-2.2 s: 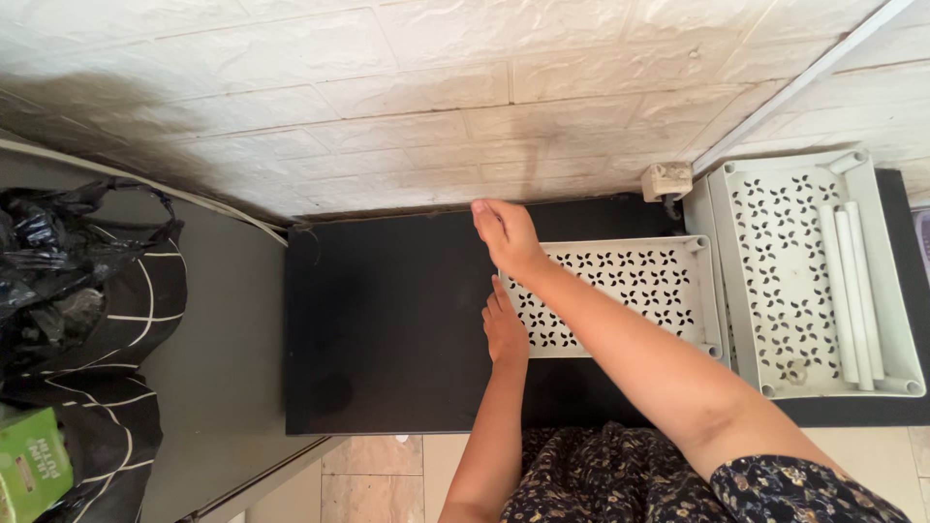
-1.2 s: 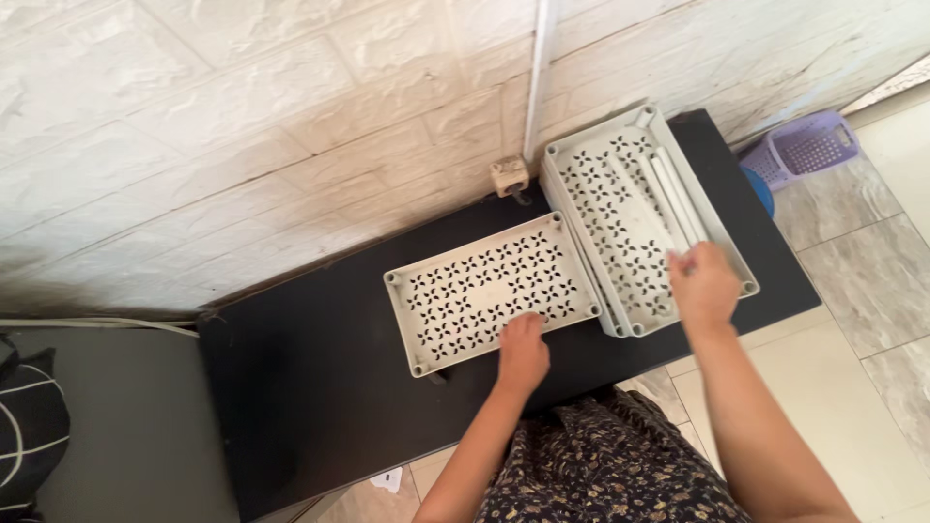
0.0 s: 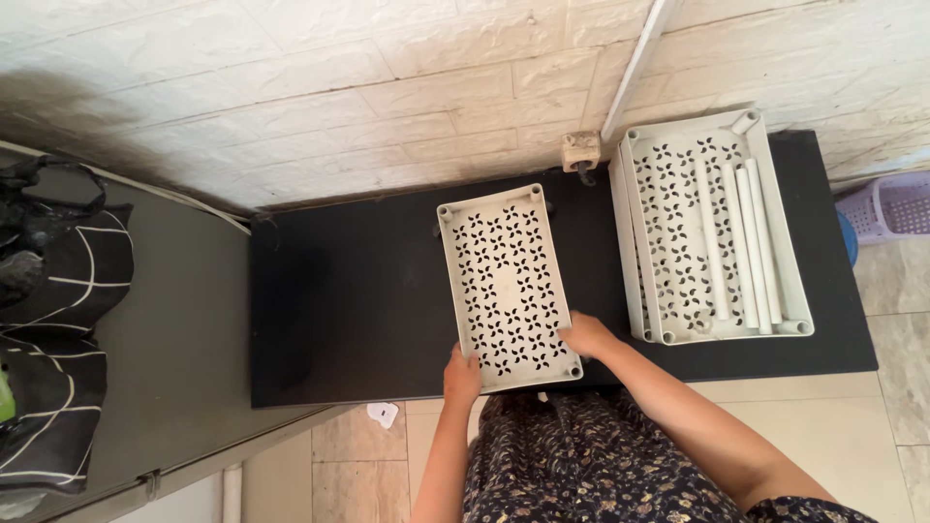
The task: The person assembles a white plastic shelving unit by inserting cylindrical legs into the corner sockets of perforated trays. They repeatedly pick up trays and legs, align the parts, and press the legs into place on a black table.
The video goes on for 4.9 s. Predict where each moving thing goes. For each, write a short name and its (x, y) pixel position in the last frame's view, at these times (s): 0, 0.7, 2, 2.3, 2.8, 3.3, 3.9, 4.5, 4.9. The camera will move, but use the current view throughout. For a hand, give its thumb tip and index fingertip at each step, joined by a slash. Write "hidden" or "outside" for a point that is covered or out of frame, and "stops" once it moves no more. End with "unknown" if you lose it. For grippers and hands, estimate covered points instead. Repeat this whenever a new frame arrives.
white perforated tray with wheels: (507, 288) (560, 273) (754, 211) (750, 210) (742, 219) (732, 228) stops
left hand: (470, 351)/(463, 339) (514, 368)/(513, 349) (695, 285)/(656, 264) (687, 290)/(662, 272) (689, 294)/(654, 277) (641, 357)/(634, 334) (573, 428)/(608, 414) (621, 390)/(626, 370) (678, 310)/(646, 290)
right hand: (561, 327)/(569, 320) (641, 338)/(640, 321) (816, 249)/(808, 262) (817, 246)/(808, 255) (812, 252)/(830, 241) (788, 354)/(793, 341) (597, 488)/(605, 430) (779, 406)/(781, 391) (814, 283)/(823, 272)

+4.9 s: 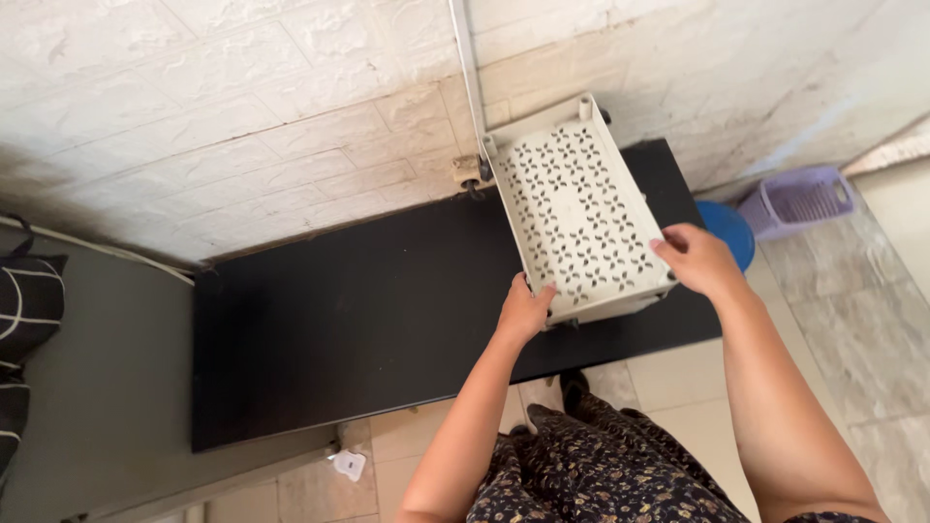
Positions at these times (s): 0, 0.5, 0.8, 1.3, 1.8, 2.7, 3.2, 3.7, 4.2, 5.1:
white perforated tray with wheels: (574, 211) (567, 218) (462, 263) (392, 299) (398, 292) (398, 286) (392, 282) (403, 295) stops
white plastic tube leg: hidden hidden (595, 231) (595, 231) (595, 231) (584, 221) (607, 204) (525, 211) (487, 213) (456, 191)
left hand: (550, 286)/(528, 276) (511, 306)/(504, 284) (379, 345)/(382, 307) (387, 373)/(381, 349) (372, 369)/(385, 352) (419, 346)/(429, 324) (477, 327)/(491, 314) (463, 310)/(446, 267) (466, 319)/(452, 272) (474, 315)/(456, 261)
right hand: (654, 242)/(665, 233) (631, 259)/(637, 250) (512, 284)/(511, 283) (427, 335)/(422, 336) (424, 330)/(429, 360) (577, 262)/(589, 252) (576, 250)/(588, 248) (476, 221)/(480, 214) (459, 221)/(466, 213) (438, 154)/(439, 187)

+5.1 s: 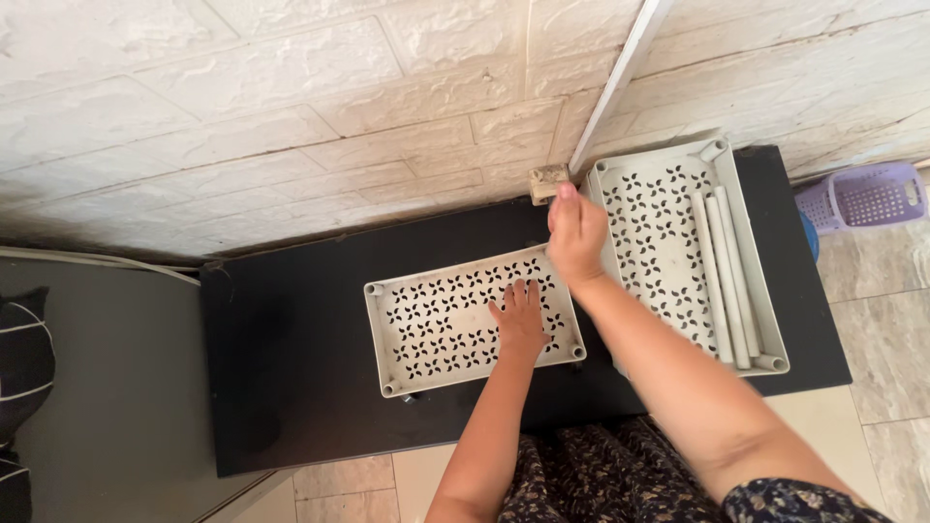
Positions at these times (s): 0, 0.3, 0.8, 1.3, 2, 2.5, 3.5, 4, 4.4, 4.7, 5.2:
white plastic tube leg: (712, 278) (712, 278) (712, 278) (717, 236) (738, 229) (632, 316) (591, 363) (599, 363) (605, 351) stops
white plastic tube leg: (728, 282) (728, 282) (728, 282) (728, 282) (728, 282) (728, 282) (728, 282) (728, 282) (728, 282) (730, 254) (778, 270)
left hand: (547, 343)/(530, 281) (546, 339)/(528, 279) (548, 340)/(530, 277) (550, 345)/(548, 313) (569, 371)/(562, 340) (561, 360)/(561, 359) (559, 361)/(558, 362) (562, 362)/(559, 365) (570, 369)/(560, 353) (568, 365)/(561, 351) (568, 371)/(565, 357)
right hand: (568, 189)/(557, 225) (548, 182)/(561, 215) (550, 175)/(547, 212) (681, 279)/(695, 264) (704, 281)/(720, 272) (603, 341)/(604, 338) (587, 356)/(620, 369) (609, 347)/(610, 378) (699, 305)/(711, 298) (726, 313)/(733, 297) (751, 324)/(736, 306)

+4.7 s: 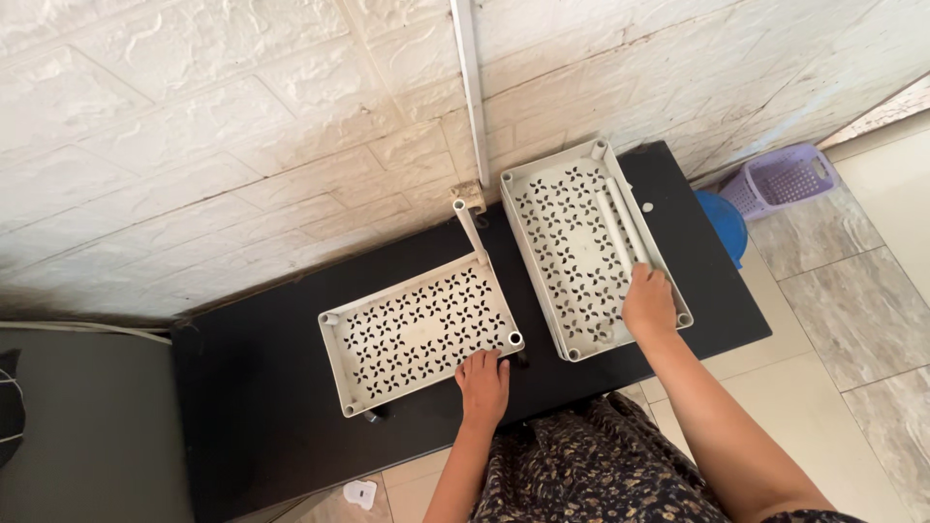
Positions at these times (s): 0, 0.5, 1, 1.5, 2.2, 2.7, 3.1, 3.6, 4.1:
white perforated tray with wheels: (421, 333) (426, 334) (405, 334) stops
white plastic tube leg: (616, 237) (617, 238) (434, 433) (308, 408) (303, 435) (245, 461) (260, 445) (269, 435) (282, 428)
left hand: (506, 365)/(499, 353) (501, 368)/(496, 356) (427, 418)/(419, 404) (344, 442)/(322, 428) (356, 414)/(335, 395) (353, 419)/(345, 408) (353, 420)/(346, 404) (343, 416)/(339, 413) (342, 416)/(337, 402)
right hand: (635, 292)/(638, 276) (625, 288)/(611, 275) (460, 455)/(455, 445) (320, 422)/(321, 413) (311, 439)/(314, 426) (237, 456)/(284, 455) (253, 423)/(281, 449) (240, 433)/(285, 443) (246, 423)/(278, 447)

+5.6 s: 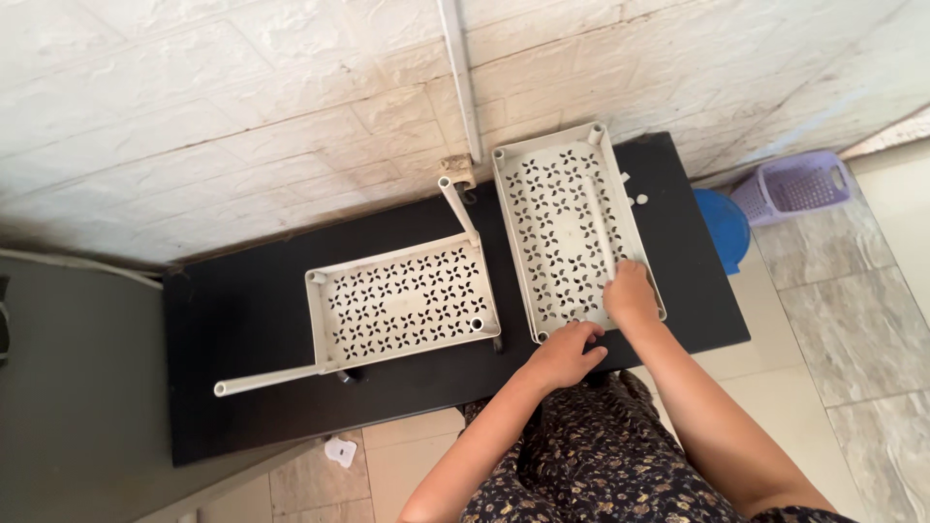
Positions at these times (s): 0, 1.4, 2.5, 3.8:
white plastic tube leg: (600, 230) (330, 237) (249, 254) (245, 259)
left hand: (603, 351)/(598, 333) (371, 354)/(330, 319) (381, 350)/(328, 311) (373, 351)/(320, 316)
right hand: (609, 279)/(619, 263) (288, 268)/(291, 262) (207, 277)/(217, 268) (185, 242)/(205, 264)

